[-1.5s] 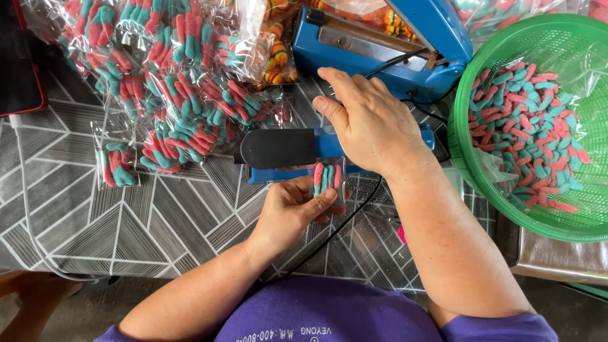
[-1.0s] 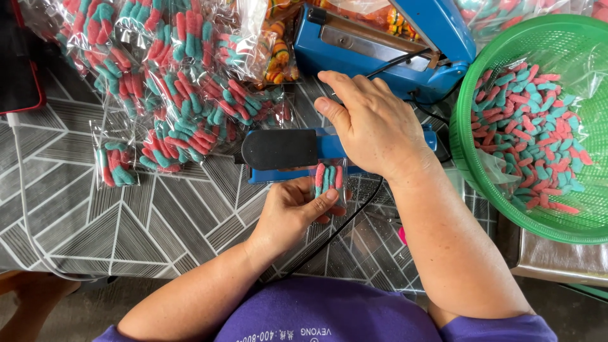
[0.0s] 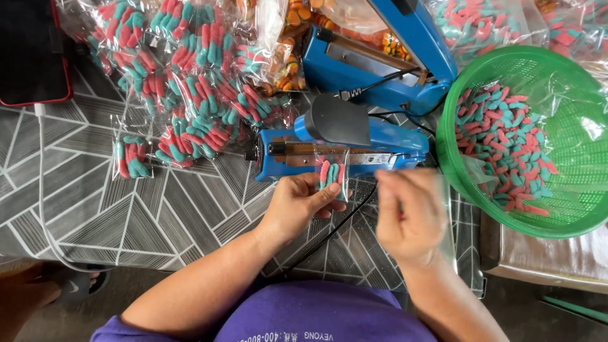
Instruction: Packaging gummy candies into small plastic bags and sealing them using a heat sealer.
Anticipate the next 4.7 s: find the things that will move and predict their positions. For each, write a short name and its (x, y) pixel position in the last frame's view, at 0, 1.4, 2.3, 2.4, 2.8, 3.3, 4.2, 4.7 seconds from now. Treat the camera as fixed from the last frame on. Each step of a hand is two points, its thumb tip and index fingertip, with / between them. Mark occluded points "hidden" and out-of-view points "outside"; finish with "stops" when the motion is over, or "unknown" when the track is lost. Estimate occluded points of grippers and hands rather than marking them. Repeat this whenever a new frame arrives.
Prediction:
blue heat sealer with black handle pad: (342, 143) (342, 143) (342, 143) (342, 143) (331, 146) stops
small clear plastic bag of gummy worms: (332, 175) (337, 184) (335, 184) stops
left hand: (340, 186)/(340, 188) (347, 198)/(345, 202) (339, 200)/(345, 199) (340, 200)/(344, 201) (339, 199)/(345, 200) (343, 202)/(343, 198) stops
right hand: (381, 182)/(380, 172) (357, 185)/(352, 178) (415, 106)/(393, 74) (380, 89)/(351, 70) (332, 93)/(324, 74) (327, 95)/(324, 76) (328, 94)/(323, 85) (336, 90)/(329, 85)

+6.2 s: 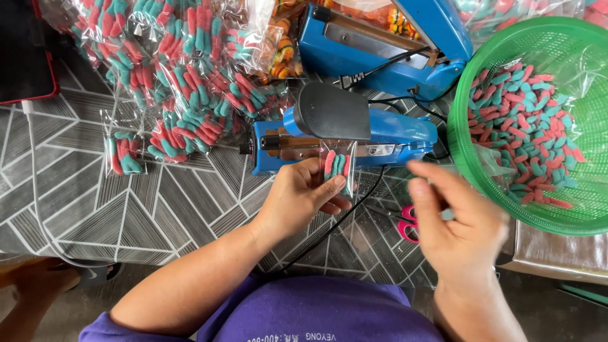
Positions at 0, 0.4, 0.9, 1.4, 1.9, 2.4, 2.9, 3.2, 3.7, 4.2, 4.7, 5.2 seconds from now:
blue heat sealer with black handle pad: (342, 136) (342, 136) (330, 139) (329, 142) (327, 141) (328, 142) (334, 141) (342, 138) stops
small clear plastic bag of gummy worms: (336, 165) (335, 165) (335, 165) (336, 167) (336, 167) (336, 168) (335, 170) (335, 168) (336, 165) (328, 170) (346, 166) (347, 219)
left hand: (343, 180)/(344, 179) (340, 175)/(344, 182) (342, 173)/(346, 179) (345, 180)/(346, 183) (345, 181)/(347, 182) (346, 182)/(347, 184) (347, 183)/(343, 189) (346, 181)/(344, 185) (348, 177)/(346, 179) (346, 180)/(343, 187) (359, 177)/(359, 174) (349, 181)/(354, 173)
right hand: (414, 181)/(416, 167) (427, 62)/(395, 39) (333, 81)/(336, 48) (330, 81)/(338, 57) (333, 81)/(339, 59) (331, 76)/(333, 81) (341, 69)/(340, 72) (450, 127)/(449, 95) (367, 167)/(350, 139) (343, 177)/(319, 144) (375, 184)/(366, 170) (352, 226)/(348, 229)

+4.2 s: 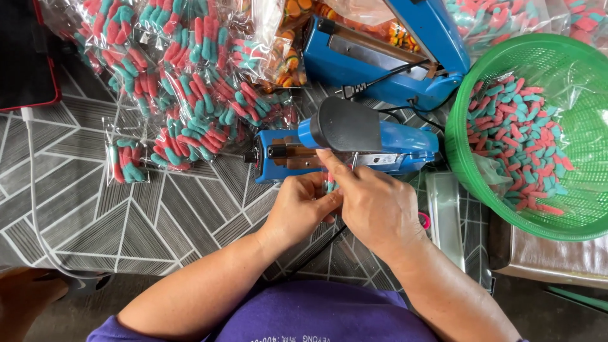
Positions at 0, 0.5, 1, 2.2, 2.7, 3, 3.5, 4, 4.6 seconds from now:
small clear plastic bag of gummy worms: (332, 178) (352, 174) (352, 226) (375, 242) (369, 229) stops
left hand: (349, 188)/(346, 194) (365, 185)/(363, 182) (355, 189)/(358, 181) (393, 225)/(404, 198) (373, 207)/(378, 199) (372, 207)/(379, 198) (373, 207)/(382, 200) (373, 212)/(382, 207) (372, 209)/(381, 202)
right hand: (347, 184)/(324, 152) (380, 191)/(370, 177) (356, 233)/(352, 235) (373, 222)/(367, 210) (536, 179)/(537, 163) (533, 169)/(521, 165) (560, 159)/(542, 153) (540, 139)/(514, 119) (545, 155)/(529, 142)

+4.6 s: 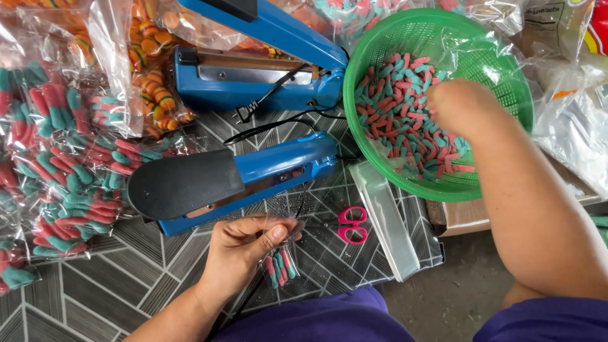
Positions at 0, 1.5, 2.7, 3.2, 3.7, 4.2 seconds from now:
small clear plastic bag of gummy worms: (279, 254) (274, 261) stops
small bunch of pink and blue gummy worms: hidden (389, 161) (284, 230) (297, 214) (308, 210) (296, 212)
left hand: (282, 232)/(289, 222) (289, 232)/(296, 226) (289, 239)/(296, 238) (287, 228)/(294, 215) (290, 230)/(299, 217) (292, 231)/(301, 213)
right hand: (443, 120)/(429, 111) (400, 161)/(396, 147) (296, 221)/(282, 226) (306, 217)/(288, 210) (310, 206)/(300, 205) (299, 211)/(293, 209)

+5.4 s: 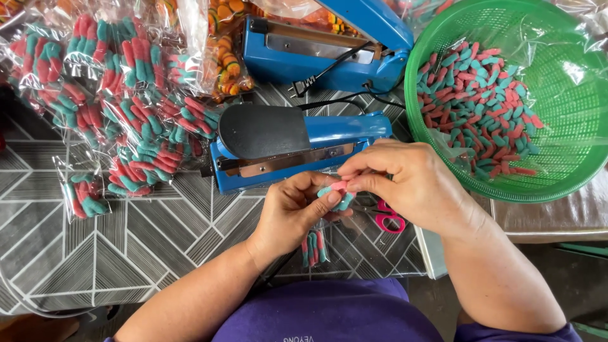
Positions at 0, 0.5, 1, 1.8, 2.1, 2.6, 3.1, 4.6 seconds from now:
small clear plastic bag of gummy worms: (317, 230) (319, 229) (324, 231) (333, 230) (330, 227) stops
small bunch of pink and blue gummy worms: (338, 193) (339, 189) (346, 192) (352, 206) (350, 200) (346, 193) (352, 205) (348, 203)
single pink and blue gummy worm: hidden hidden hidden hidden hidden (439, 60) (359, 167) (341, 180)
left hand: (335, 197)/(343, 187) (336, 199)/(339, 177) (338, 197)/(349, 179) (337, 205)/(338, 202) (334, 203)/(336, 181) (336, 207)/(330, 162) (343, 217)/(339, 168) (342, 207)/(340, 177)
right hand: (347, 181)/(342, 173) (351, 192)/(348, 164) (348, 183)/(342, 177) (414, 142)/(397, 131) (451, 85)/(438, 86) (439, 63)/(439, 60) (367, 163)/(360, 150) (343, 175)/(344, 165)

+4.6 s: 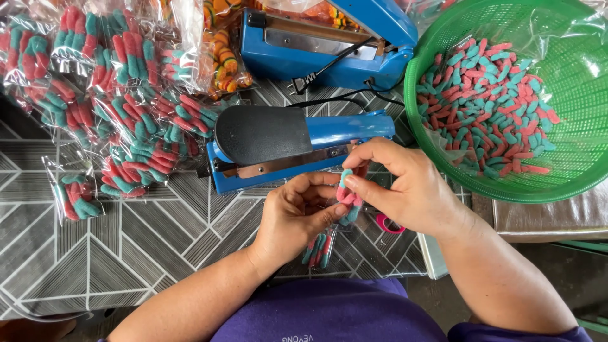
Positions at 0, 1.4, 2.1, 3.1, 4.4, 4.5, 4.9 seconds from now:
small clear plastic bag of gummy worms: (329, 233) (327, 230) (334, 235) (340, 226) (308, 234) (301, 223) (293, 227)
single pink and blue gummy worm: (344, 185) (333, 198) hidden hidden hidden hidden hidden
left hand: (344, 212)/(342, 180) (335, 197)/(326, 191) (339, 206)/(332, 207) (351, 233)/(348, 192) (310, 203)/(322, 206) (305, 213)/(302, 213) (303, 194)/(294, 209)
right hand: (346, 180)/(346, 169) (340, 201)/(331, 192) (350, 197)/(356, 208) (358, 197)/(356, 195) (315, 187)/(317, 186) (303, 178)/(307, 179) (278, 271)/(267, 202)

